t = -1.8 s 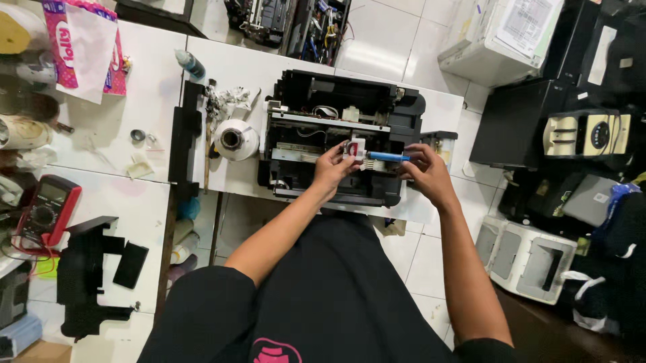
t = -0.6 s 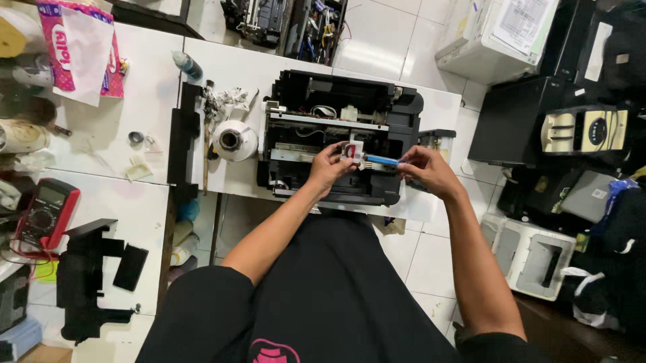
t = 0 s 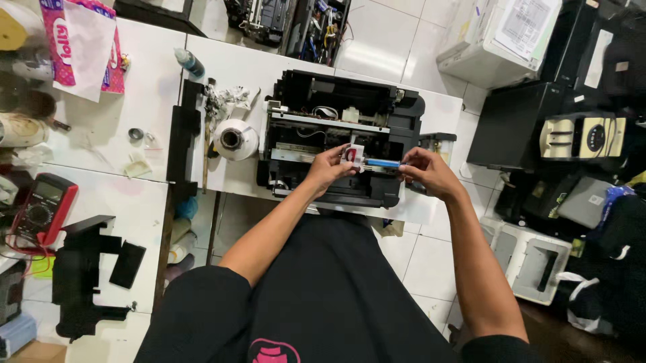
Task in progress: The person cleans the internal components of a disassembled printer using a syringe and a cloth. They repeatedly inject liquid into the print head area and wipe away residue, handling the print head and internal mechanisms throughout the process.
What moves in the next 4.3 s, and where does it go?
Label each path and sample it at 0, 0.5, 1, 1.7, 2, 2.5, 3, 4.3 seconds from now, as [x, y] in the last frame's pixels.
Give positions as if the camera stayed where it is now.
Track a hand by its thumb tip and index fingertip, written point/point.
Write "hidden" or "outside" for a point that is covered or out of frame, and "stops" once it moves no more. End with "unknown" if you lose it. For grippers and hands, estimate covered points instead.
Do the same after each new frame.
right hand: [397, 169]/[401, 162] [396, 167]/[398, 162] [395, 170]/[399, 165] [395, 166]/[408, 163] [398, 162]/[417, 162] [398, 161]/[421, 165] stops

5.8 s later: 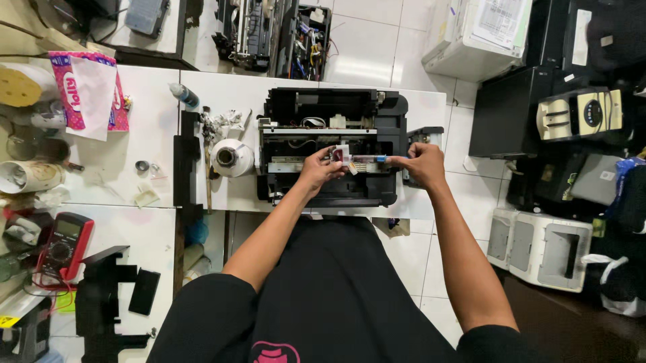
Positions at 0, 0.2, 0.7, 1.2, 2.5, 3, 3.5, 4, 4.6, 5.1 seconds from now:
left hand: [342, 163]/[335, 146] [341, 164]/[335, 145] [341, 163]/[336, 145] [338, 165]/[336, 146] [313, 132]/[338, 147] [318, 136]/[336, 147] [337, 159]/[339, 146] stops

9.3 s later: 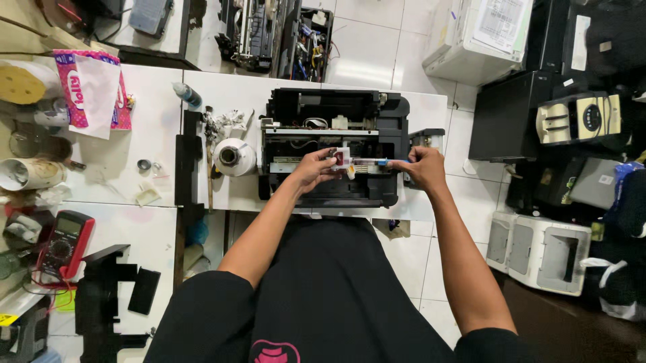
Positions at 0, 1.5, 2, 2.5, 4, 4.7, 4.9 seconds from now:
syringe with blue plunger: [380, 162] [381, 168] [380, 160] [380, 162] [406, 154] [344, 129] [333, 131]
left hand: [337, 160]/[338, 149] [339, 160]/[339, 149] [337, 158]/[339, 150] [337, 153]/[340, 148] [343, 157]/[341, 150] [348, 120]/[351, 124] [334, 118]/[342, 119]
right hand: [390, 163]/[414, 165] [390, 171]/[411, 176] [389, 162]/[417, 165] [386, 166]/[411, 177] [416, 161]/[444, 174] [349, 151]/[371, 164] [340, 158]/[361, 154]

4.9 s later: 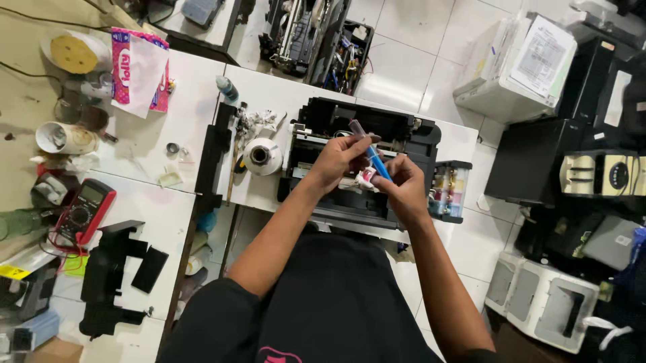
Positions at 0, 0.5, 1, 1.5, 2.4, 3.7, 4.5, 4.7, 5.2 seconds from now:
syringe with blue plunger: [369, 150] [297, 151] [268, 168] [262, 158] [408, 155] [405, 186] [396, 199] stops
left hand: [374, 138]/[380, 140] [295, 129]/[300, 141] [252, 161]/[241, 140] [275, 165]/[259, 140] [350, 175]/[348, 157] [365, 189]/[370, 191] [368, 179]/[366, 177] stops
right hand: [372, 178]/[392, 177] [307, 200]/[293, 137] [274, 192]/[262, 159] [257, 167]/[260, 151] [418, 160]/[419, 157] [383, 188]/[400, 177] [403, 206]/[400, 195] stops

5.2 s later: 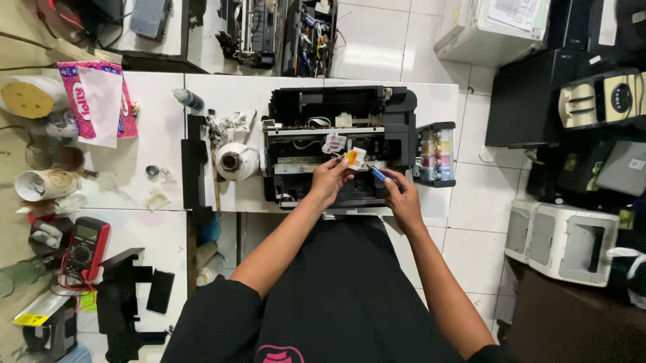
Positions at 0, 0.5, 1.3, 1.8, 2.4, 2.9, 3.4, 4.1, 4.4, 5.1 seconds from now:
syringe with blue plunger: [378, 174] [354, 156] [246, 117] [277, 110] [403, 174] [387, 186] [377, 189] [364, 192] [354, 192] [404, 160]
yellow ink damper cartridge: [354, 158] [343, 166] hidden hidden hidden [361, 163] [349, 163] [347, 163] [342, 164] [347, 163]
stained white wiping cloth: [229, 125] [229, 125] [232, 124] [251, 107] [384, 165] [365, 176] [353, 188] [346, 178] [341, 185] [226, 122]
left hand: [348, 159]/[346, 157] [313, 153]/[313, 143] [224, 127]/[229, 128] [254, 114]/[246, 99] [378, 163]/[382, 150] [364, 174]/[364, 173] [346, 191]/[354, 169] [342, 193]/[333, 166] [333, 189]/[333, 178] [219, 127]/[217, 113]
right hand: [386, 179]/[380, 170] [356, 154]/[352, 145] [250, 123]/[249, 115] [286, 117]/[278, 107] [398, 175]/[392, 158] [388, 189]/[391, 175] [365, 190]/[354, 183] [354, 188]/[351, 176] [354, 194]/[350, 201] [399, 163]/[401, 152]

